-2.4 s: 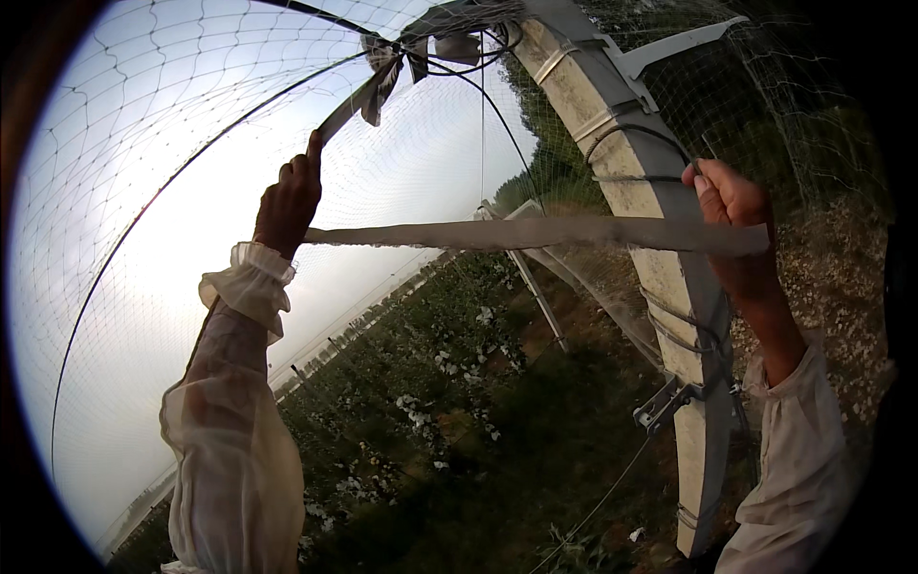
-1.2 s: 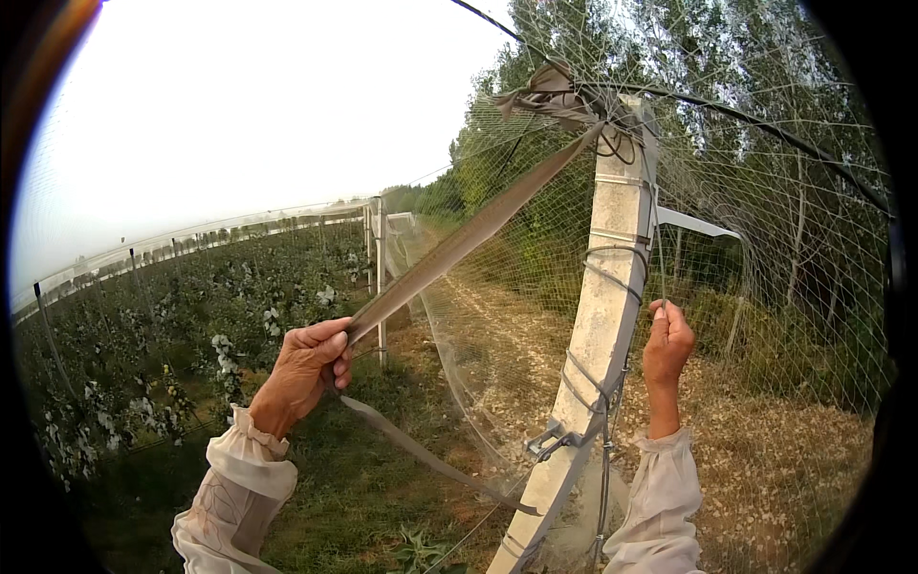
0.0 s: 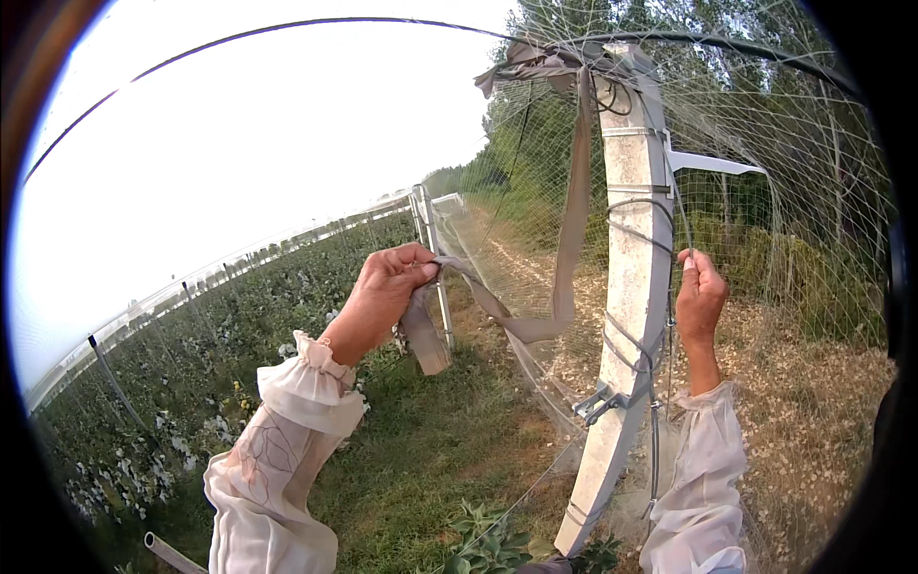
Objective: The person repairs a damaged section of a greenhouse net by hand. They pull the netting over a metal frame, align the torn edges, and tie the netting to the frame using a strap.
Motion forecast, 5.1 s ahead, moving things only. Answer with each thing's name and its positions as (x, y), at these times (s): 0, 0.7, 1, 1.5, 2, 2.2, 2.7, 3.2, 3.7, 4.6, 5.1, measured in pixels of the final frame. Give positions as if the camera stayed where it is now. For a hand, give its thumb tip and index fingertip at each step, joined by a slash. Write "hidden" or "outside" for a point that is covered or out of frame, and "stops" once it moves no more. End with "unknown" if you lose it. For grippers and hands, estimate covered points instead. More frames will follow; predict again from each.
gray-beige fabric strap: (552, 324) (616, 269) (656, 284) (665, 327) (662, 319) (652, 319) (574, 366) (602, 303) (537, 328) (615, 285) (603, 296)
left hand: (436, 274)/(440, 282) (575, 287)/(583, 277) (650, 277)/(646, 269) (656, 283)/(656, 274) (531, 253)/(533, 256) (475, 215)/(475, 224) (471, 124)/(476, 126) (440, 38)/(437, 42) (410, 74)/(397, 81) (421, 95)/(408, 96) (443, 94)/(432, 98)
right hand: (692, 258)/(683, 257) (682, 267)/(682, 251) (662, 285)/(674, 254) (673, 282)/(670, 278) (679, 281)/(680, 268) (677, 283)/(678, 275) (680, 280)/(680, 281) stops

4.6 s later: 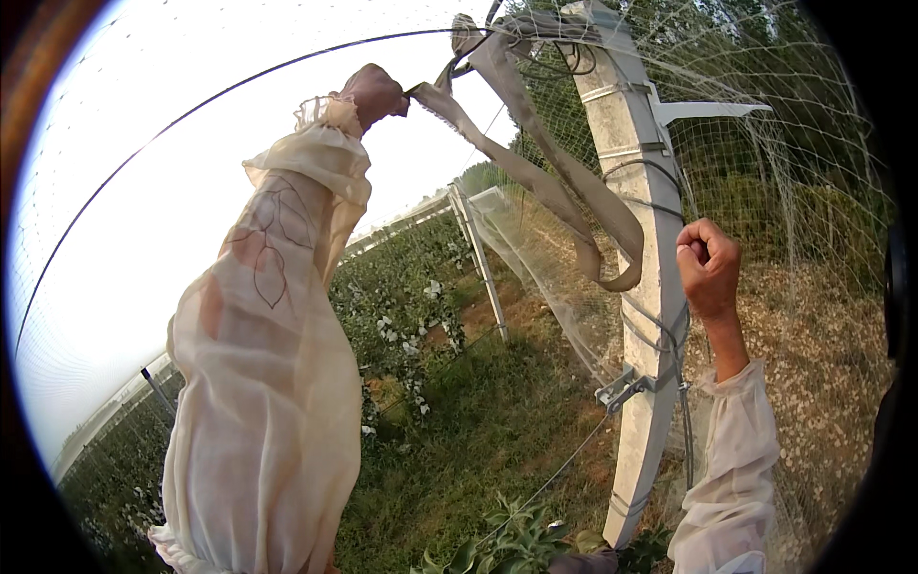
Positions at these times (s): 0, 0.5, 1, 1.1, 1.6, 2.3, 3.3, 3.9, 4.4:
gray-beige fabric strap: (627, 258) (614, 272) (637, 250) (644, 257) (648, 224) (652, 199) (637, 267) (636, 284) (547, 234)
left hand: (395, 104)/(381, 108) (411, 98)/(402, 105) (407, 104)/(401, 109) (406, 105)/(403, 113) (406, 103)/(407, 95) (399, 96)/(418, 90) (401, 93)/(419, 93) (422, 112)/(425, 121) (495, 258)/(512, 249)

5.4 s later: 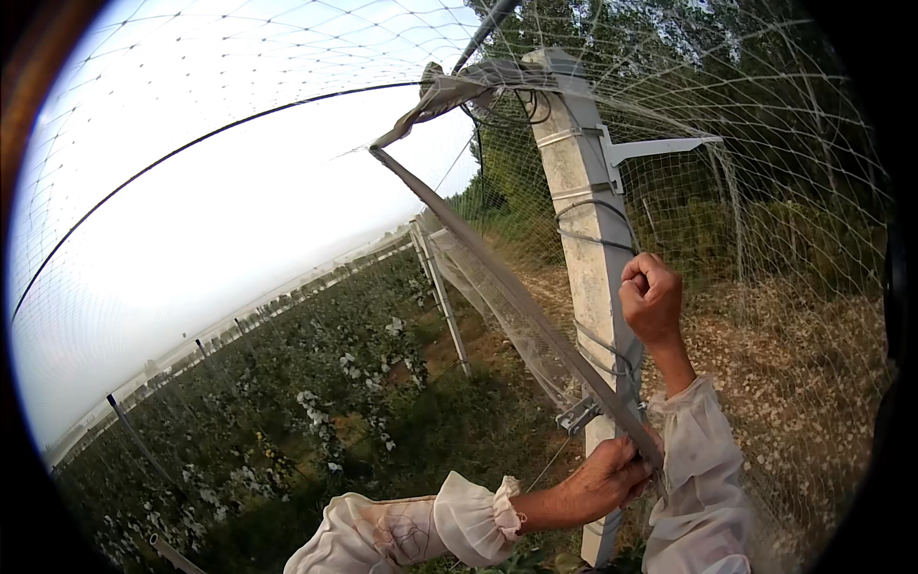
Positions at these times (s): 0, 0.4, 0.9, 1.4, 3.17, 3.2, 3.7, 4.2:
gray-beige fabric strap: (519, 301) (623, 215) (563, 238) (500, 201) (492, 213) (495, 213) (457, 221) (457, 210)
left hand: (653, 465)/(656, 461) (796, 405)/(804, 387) (566, 421)/(567, 414) (424, 173)/(432, 151) (427, 91)/(431, 76) (425, 90)/(428, 76) (402, 100)/(400, 85) (395, 86)/(404, 79)

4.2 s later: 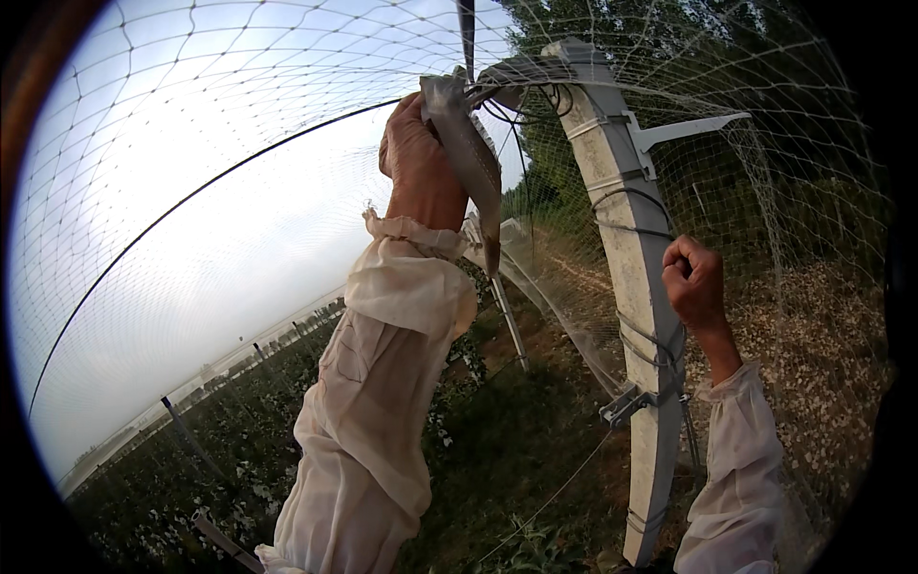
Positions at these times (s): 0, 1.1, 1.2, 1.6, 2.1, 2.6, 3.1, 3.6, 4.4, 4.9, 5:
gray-beige fabric strap: (488, 208) (460, 219) (472, 218) (496, 232) (518, 226) (512, 226) (515, 240) (490, 216) (458, 143) (455, 146) (451, 147)
left hand: (413, 95)/(421, 87) (424, 94)/(422, 91) (432, 90)/(430, 84) (432, 95)/(427, 78) (442, 101)/(437, 97) (429, 91)/(434, 75) (440, 102)/(448, 86) (403, 130)/(406, 129) (399, 182)/(403, 182) (355, 142)/(354, 144) (360, 148)/(354, 153)

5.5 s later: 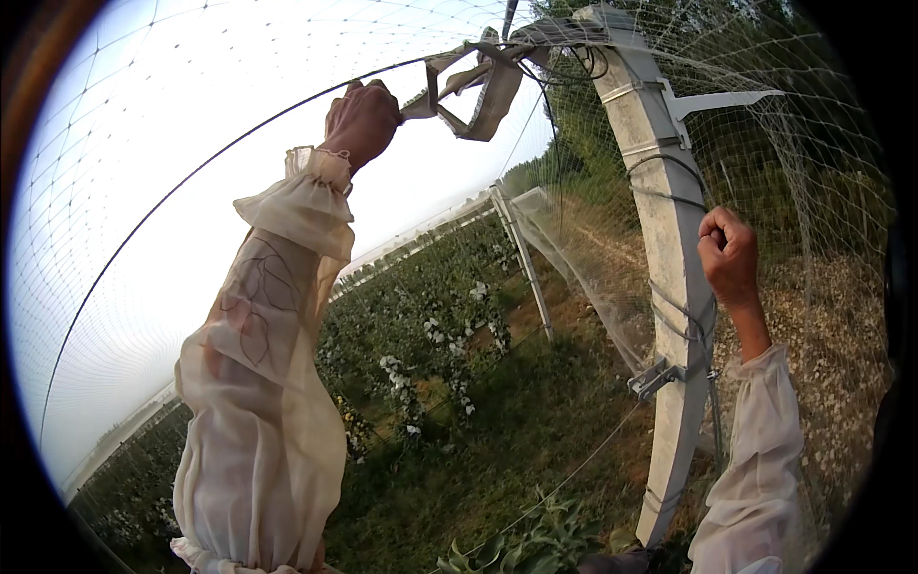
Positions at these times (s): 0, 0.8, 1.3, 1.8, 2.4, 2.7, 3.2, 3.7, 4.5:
left hand: (401, 111)/(398, 116) (408, 149)/(407, 125) (397, 133)/(403, 116) (395, 129)/(408, 115) (394, 122)/(397, 116) (395, 124)/(401, 122) (392, 120)/(404, 123) (393, 116)/(399, 119) (403, 136)/(401, 136)

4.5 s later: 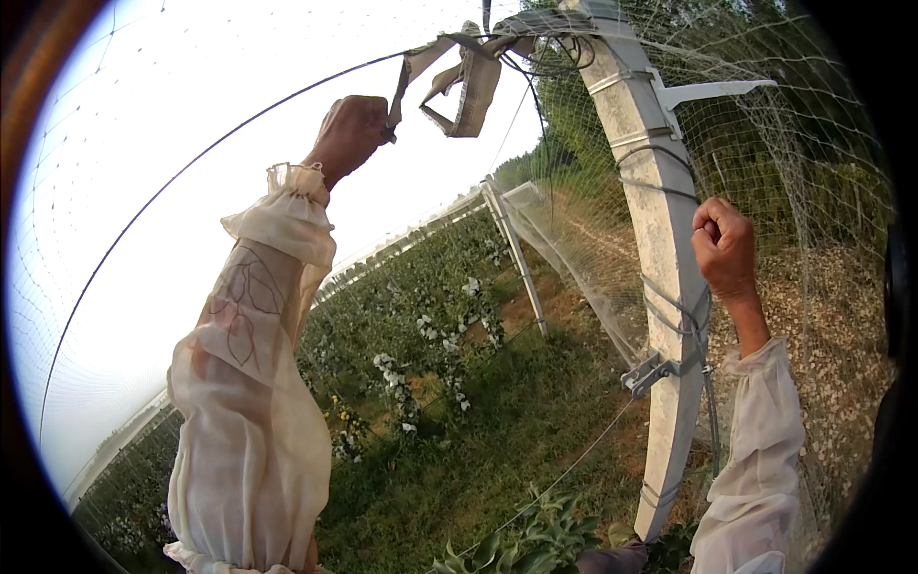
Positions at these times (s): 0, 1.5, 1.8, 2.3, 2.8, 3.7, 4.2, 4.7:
gray-beige fabric strap: (470, 105) (456, 190) (478, 131) (391, 135) (388, 181) (351, 198) (360, 192) (352, 199)
left hand: (388, 130)/(386, 130) (654, 377)/(683, 359) (819, 317)/(801, 302) (548, 228)/(571, 193) (350, 140)/(347, 105) (272, 139)/(277, 137) (315, 140)/(327, 133) (299, 166)/(309, 160)
right hand: (708, 228)/(708, 231) (698, 231)/(697, 233) (698, 233)/(698, 234) (708, 228)/(708, 230) (705, 229)/(706, 231) (709, 227)/(709, 229) (713, 225)/(711, 221) (394, 195)/(372, 186)

